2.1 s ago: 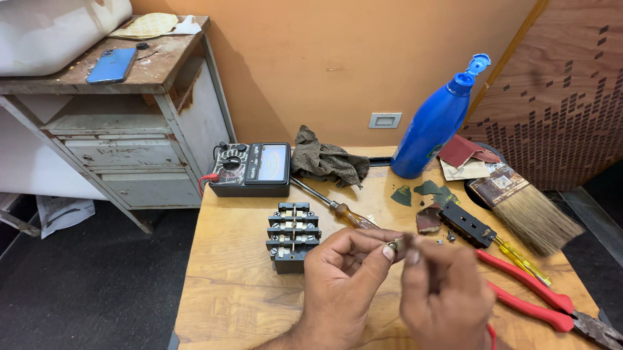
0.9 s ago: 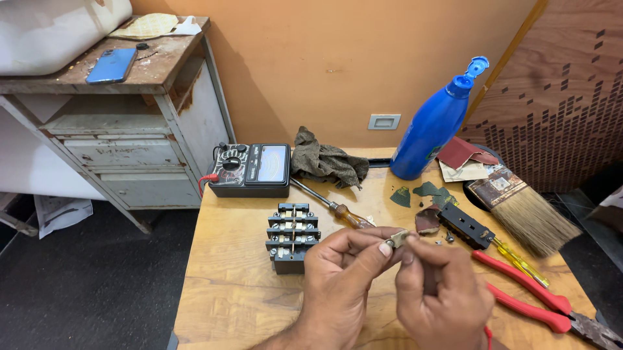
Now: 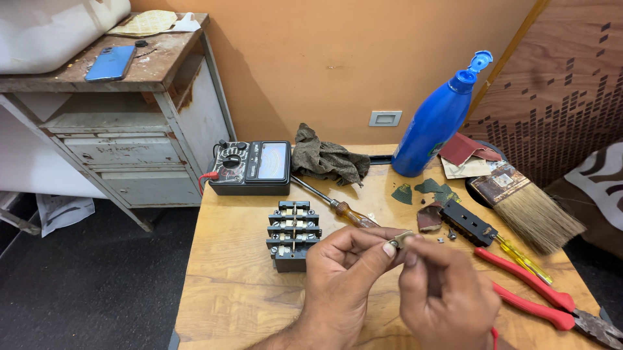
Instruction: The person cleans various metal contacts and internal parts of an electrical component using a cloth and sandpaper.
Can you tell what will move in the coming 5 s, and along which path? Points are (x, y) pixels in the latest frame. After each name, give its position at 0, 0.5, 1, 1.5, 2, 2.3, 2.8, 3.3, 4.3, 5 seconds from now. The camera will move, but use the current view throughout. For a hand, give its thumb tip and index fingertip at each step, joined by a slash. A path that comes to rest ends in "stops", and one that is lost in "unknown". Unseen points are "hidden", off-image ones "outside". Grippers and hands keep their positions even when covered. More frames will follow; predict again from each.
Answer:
folded reddish-brown sandpaper piece: (410, 246) (404, 252) (403, 253) (401, 252) (458, 211) (459, 214) (420, 236) (409, 243) (412, 249) (422, 226)
left hand: (387, 246)/(389, 248) (392, 247)/(395, 252) (392, 248)/(395, 251) (389, 247)/(390, 250) (381, 242)/(386, 243) (381, 239)/(384, 242) (388, 244)/(390, 243) (390, 253)/(393, 248) (388, 249)/(379, 241) (390, 246)/(388, 229)
right hand: (416, 252)/(419, 242) (409, 257)/(413, 248) (407, 256)/(412, 248) (405, 253)/(410, 245) (467, 220)/(446, 184) (468, 227)/(445, 217) (421, 247)/(428, 239) (414, 250)/(425, 244) (419, 263)/(412, 241) (425, 235)/(409, 229)

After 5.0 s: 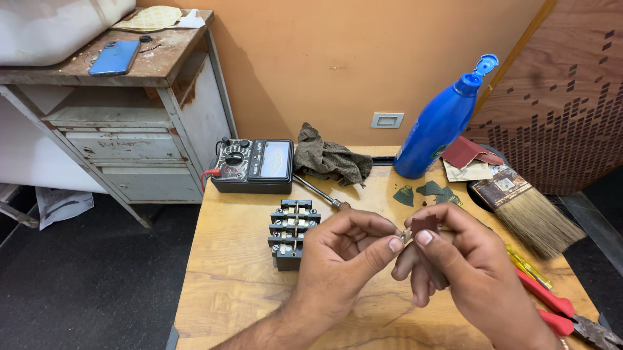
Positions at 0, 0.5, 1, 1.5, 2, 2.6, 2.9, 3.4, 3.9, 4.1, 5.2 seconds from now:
small brass contact plate: (404, 237) (395, 233) (396, 232) (393, 237) (399, 243) (410, 259) (406, 250) (405, 249) (412, 259) (414, 264) (397, 253)
folded reddish-brown sandpaper piece: (423, 227) (419, 231) (408, 237) (404, 240) (409, 238) (426, 241) (441, 209) (426, 238) (417, 240) (415, 238) (406, 243)
left hand: (393, 246)/(391, 229) (387, 237)/(390, 226) (393, 243)/(397, 235) (389, 243)/(395, 239) (392, 249)/(396, 241) (400, 258)/(405, 254) (396, 245)/(402, 244) (401, 249)/(402, 247) (405, 259)/(410, 260) (406, 261)/(412, 262) (393, 248)/(396, 251)
right hand: (427, 236)/(411, 230) (422, 243)/(415, 237) (409, 246)/(409, 235) (410, 251)/(408, 239) (414, 247)/(413, 238) (423, 212)/(413, 205) (449, 202)/(425, 195) (427, 241)/(428, 247) (421, 244)/(418, 244) (423, 244)/(419, 243) (413, 248)/(411, 239)

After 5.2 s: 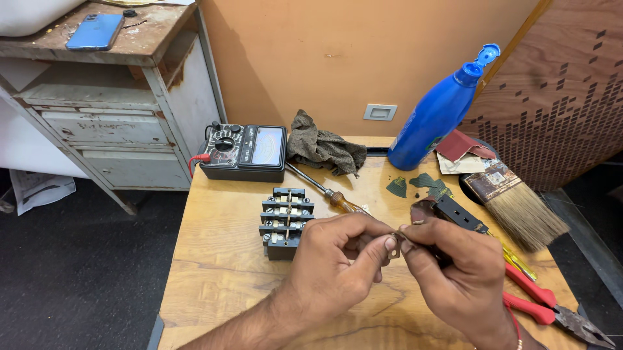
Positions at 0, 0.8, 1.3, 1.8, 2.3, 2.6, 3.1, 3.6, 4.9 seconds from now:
folded reddish-brown sandpaper piece: (403, 237) (403, 235) (409, 235) (408, 237) (407, 234) (404, 236) (405, 232) (423, 223) (404, 240)
right hand: (409, 243)/(408, 233) (409, 241)/(410, 229) (416, 240)/(412, 233) (416, 243)/(411, 234) (414, 237)/(412, 231) (413, 240)/(411, 234) (412, 236)/(412, 229) (432, 231)/(426, 224) (412, 245)/(413, 235)

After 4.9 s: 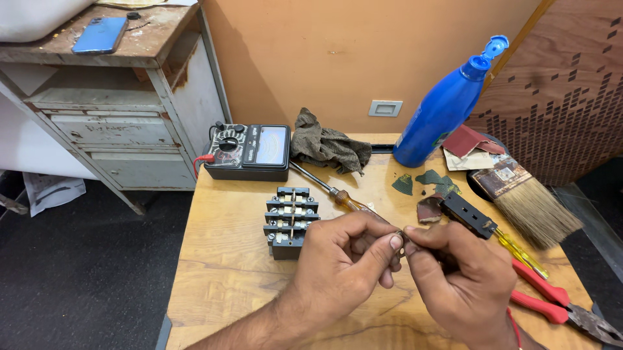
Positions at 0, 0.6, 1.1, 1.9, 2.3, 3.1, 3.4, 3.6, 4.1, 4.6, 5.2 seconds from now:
small brass contact plate: (401, 244) (404, 254) (402, 249) (403, 244) (409, 235) (397, 231) (403, 233) (405, 235) (404, 239) (401, 241) (396, 249)
folded reddish-brown sandpaper piece: (407, 239) (410, 235) (407, 233) (411, 231) (421, 255) (412, 254) (421, 255) (420, 256) (418, 257) (412, 253) (401, 233)
left hand: (395, 242)/(401, 244) (396, 248)/(402, 254) (395, 242)/(401, 246) (396, 240)/(402, 234) (407, 254)/(412, 229) (394, 246)/(394, 231) (397, 250)/(397, 235) (402, 253)/(401, 237) (395, 244)/(389, 237) (395, 240)/(384, 237) (392, 235)/(387, 239)
right hand: (415, 244)/(416, 234) (418, 238)/(418, 229) (418, 237)/(416, 228) (421, 241)/(416, 230) (426, 239)/(426, 229) (414, 242)/(414, 228) (430, 241)/(421, 226) (432, 240)/(426, 227) (429, 239)/(420, 226) (421, 238)/(417, 229) (414, 233)/(411, 217)

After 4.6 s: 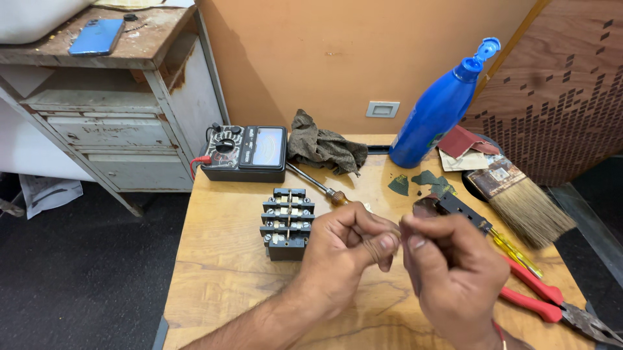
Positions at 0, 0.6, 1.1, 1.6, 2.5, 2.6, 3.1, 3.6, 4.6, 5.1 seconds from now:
small brass contact plate: (398, 241) (393, 249) (394, 251) (393, 253) (397, 256) (393, 257) (403, 254) (398, 225) hidden hidden
folded reddish-brown sandpaper piece: (409, 253) (397, 232) (405, 244) (402, 243) (417, 249) (412, 252) (430, 247) (438, 222) (403, 231) (402, 233)
left hand: (392, 240)/(381, 237) (389, 235)/(384, 239) (389, 236)/(385, 241) (390, 237)/(385, 241) (388, 241)/(386, 251) (387, 240)/(384, 251) (392, 241)/(391, 250) (390, 234)/(389, 222) (395, 245)/(391, 238) (393, 243)/(387, 234)
right hand: (418, 237)/(414, 228) (411, 232)/(408, 217) (420, 243)/(413, 232) (418, 240)/(411, 229) (421, 247)/(418, 228) (414, 252)/(410, 234) (416, 248)/(412, 236) (420, 222)/(418, 207) (409, 224)/(407, 212) (414, 228)/(410, 217)

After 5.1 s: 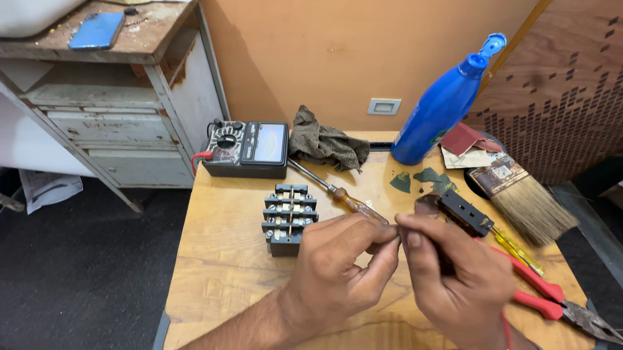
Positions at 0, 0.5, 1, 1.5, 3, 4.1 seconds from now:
folded reddish-brown sandpaper piece: (404, 232) (409, 216) (411, 225) (403, 205) (408, 252) (408, 252)
dark olive cloth rag: (327, 143) (327, 143) (327, 143) (327, 143) (376, 180) (400, 191)
left hand: (394, 242)/(389, 233) (397, 252)/(393, 243) (392, 240)/(388, 234) (392, 244)/(389, 234) (389, 204)/(387, 173) (403, 188)/(389, 176)
right hand: (415, 227)/(412, 216) (418, 213)/(413, 199) (418, 220)/(412, 209) (407, 205)/(398, 195) (393, 194)/(407, 184) (410, 192)/(405, 181)

